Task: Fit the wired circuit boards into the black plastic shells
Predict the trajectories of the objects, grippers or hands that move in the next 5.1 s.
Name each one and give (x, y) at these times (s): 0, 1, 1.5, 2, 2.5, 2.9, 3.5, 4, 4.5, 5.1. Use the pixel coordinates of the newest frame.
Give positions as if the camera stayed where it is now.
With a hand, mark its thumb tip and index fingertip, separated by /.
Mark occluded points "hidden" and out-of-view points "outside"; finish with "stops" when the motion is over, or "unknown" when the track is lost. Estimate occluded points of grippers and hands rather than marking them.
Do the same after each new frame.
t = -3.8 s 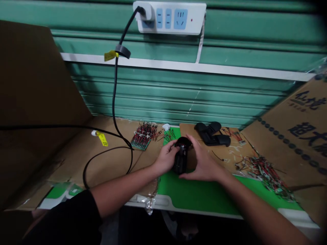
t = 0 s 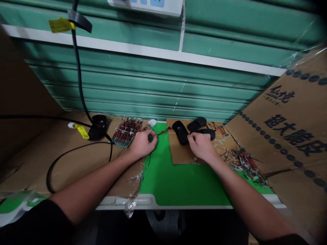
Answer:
black plastic shell: (180, 132) (173, 144) stops
small circuit board with red and black wires: (158, 134) (167, 131) (171, 140) (172, 141) (172, 141) (173, 142) (176, 143) (181, 140) (172, 145) (176, 143)
small circuit board with red and black wires: hidden hidden hidden hidden hidden hidden (165, 132) (157, 133) stops
left hand: (157, 138)/(157, 138) (164, 134)/(164, 134) (174, 150)/(168, 140) (173, 146)/(169, 141) (174, 149)/(169, 145) (174, 148)/(170, 145) (169, 141)/(164, 139) (156, 138)/(156, 135) (173, 142)/(171, 146) (171, 141)/(166, 146)
right hand: (189, 136)/(190, 144) (175, 148)/(173, 149) (174, 142)/(173, 145) (174, 142)/(174, 145) (174, 145)/(176, 149) (173, 145)/(176, 148) (175, 151)/(177, 151) (179, 144)/(183, 146) (173, 155)/(175, 155) (178, 139)/(181, 143)

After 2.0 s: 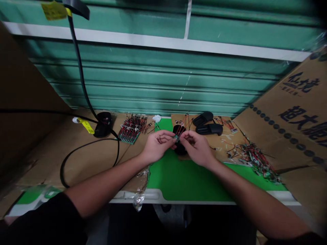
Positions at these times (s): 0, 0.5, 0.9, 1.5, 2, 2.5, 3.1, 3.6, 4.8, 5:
small circuit board with red and black wires: (177, 136) (178, 137) (179, 137) (182, 138) (187, 136) (177, 141) (182, 139) (176, 145) (184, 142) (193, 133)
small circuit board with red and black wires: hidden hidden hidden (170, 127) (162, 128) stops
left hand: (179, 141)/(174, 137) (180, 144)/(175, 140) (180, 144)/(176, 140) (175, 137)/(169, 134) (161, 134)/(161, 130) (179, 138)/(176, 141) (177, 136)/(171, 141) (178, 136)/(175, 141) (175, 132)/(174, 135) (177, 137)/(170, 137)
right hand: (180, 138)/(180, 141) (180, 140)/(182, 144) (179, 141)/(182, 144) (181, 146)/(183, 146) (185, 140)/(190, 141) (179, 151)/(181, 150) (184, 134)/(187, 138) (176, 149)/(179, 151) (184, 150)/(182, 144) (185, 138)/(188, 132)

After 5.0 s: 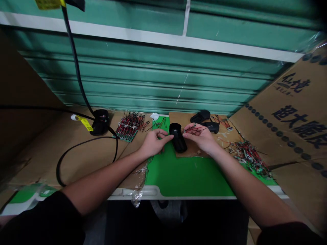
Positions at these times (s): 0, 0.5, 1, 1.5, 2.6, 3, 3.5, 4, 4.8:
black plastic shell: (177, 137) (173, 138) (173, 140) (172, 141) (173, 141) (173, 141) (175, 141) (175, 140) (172, 146)
small circuit board with red and black wires: (190, 131) (186, 140) (185, 141) (185, 140) (185, 141) (183, 140) (182, 140) (183, 141) (182, 147)
left hand: (174, 135)/(168, 135) (177, 140)/(172, 140) (179, 143)/(177, 139) (180, 145)/(178, 137) (180, 145)/(177, 136) (180, 146)/(178, 136) (179, 145)/(178, 134) (180, 145)/(179, 136) (181, 141)/(176, 140)
right hand: (182, 136)/(185, 130) (179, 143)/(181, 135) (180, 142)/(180, 135) (179, 142)/(179, 136) (180, 140)/(178, 137) (180, 138)/(181, 137) (178, 137)/(179, 141) (179, 138)/(180, 141) (175, 142)/(176, 146)

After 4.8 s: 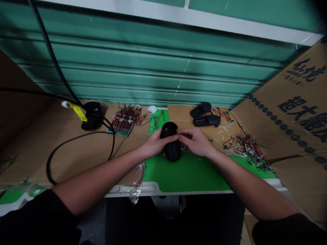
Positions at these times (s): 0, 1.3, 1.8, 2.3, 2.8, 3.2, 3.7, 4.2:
black plastic shell: (171, 142) (176, 146) (176, 146) (174, 149) (175, 150) (174, 149) (175, 148) (177, 149)
small circuit board with red and black wires: (181, 142) (180, 132) (181, 131) (181, 129) (179, 130) hidden hidden hidden
left hand: (180, 136)/(175, 135) (181, 144)/(180, 132) (180, 141)/(180, 133) (180, 142)/(177, 139) (180, 143)/(178, 138) (175, 141)/(176, 138) (176, 140)/(177, 135) (178, 138)/(179, 135)
right hand: (174, 137)/(174, 141) (177, 134)/(177, 133) (174, 135)/(175, 134) (178, 131)/(179, 133) (176, 131)/(178, 136) (178, 131)/(178, 132) (180, 138)/(177, 137) (181, 137)/(177, 135)

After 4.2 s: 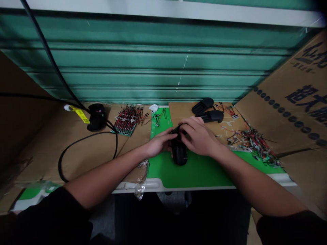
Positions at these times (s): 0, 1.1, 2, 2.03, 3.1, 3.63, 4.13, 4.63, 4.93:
black plastic shell: (179, 146) (182, 147) (178, 146) (178, 146) (173, 148) (100, 103) (72, 120) (70, 121) (70, 121)
black plastic shell: (211, 116) (211, 116) (211, 116) (211, 116) (211, 116) (211, 116) (211, 116) (202, 116) (197, 115)
left hand: (179, 135)/(180, 132) (177, 139)/(180, 133) (178, 143)/(180, 134) (178, 142)/(180, 134) (182, 147)/(173, 132) (114, 116)/(100, 107) (90, 127)/(71, 123) (136, 105)/(136, 103) (164, 124)/(162, 120)
right hand: (182, 134)/(178, 132) (184, 133)/(179, 131) (182, 136)/(176, 133) (182, 136)/(176, 133) (179, 132)/(183, 132) (180, 132)/(181, 127) (186, 129)/(185, 125) unknown

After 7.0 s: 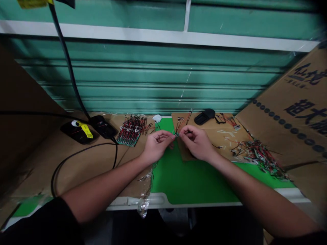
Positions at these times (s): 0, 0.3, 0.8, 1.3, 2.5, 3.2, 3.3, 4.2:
small circuit board with red and black wires: (177, 131) (177, 132) (178, 136) (178, 136) (181, 139) (179, 141) (180, 141) (182, 143)
left hand: (179, 137)/(174, 138) (178, 137)/(175, 138) (179, 141)/(174, 143) (175, 142)/(172, 147) (183, 140)/(178, 140) (178, 135)/(174, 132) (181, 138)/(178, 137) (178, 138)/(174, 138)
right hand: (179, 134)/(181, 137) (180, 135)/(181, 138) (180, 137)/(182, 139) (178, 137)/(181, 140) (180, 147)/(183, 146) (179, 146)/(182, 146) (179, 151)/(182, 150) (184, 140)/(186, 141)

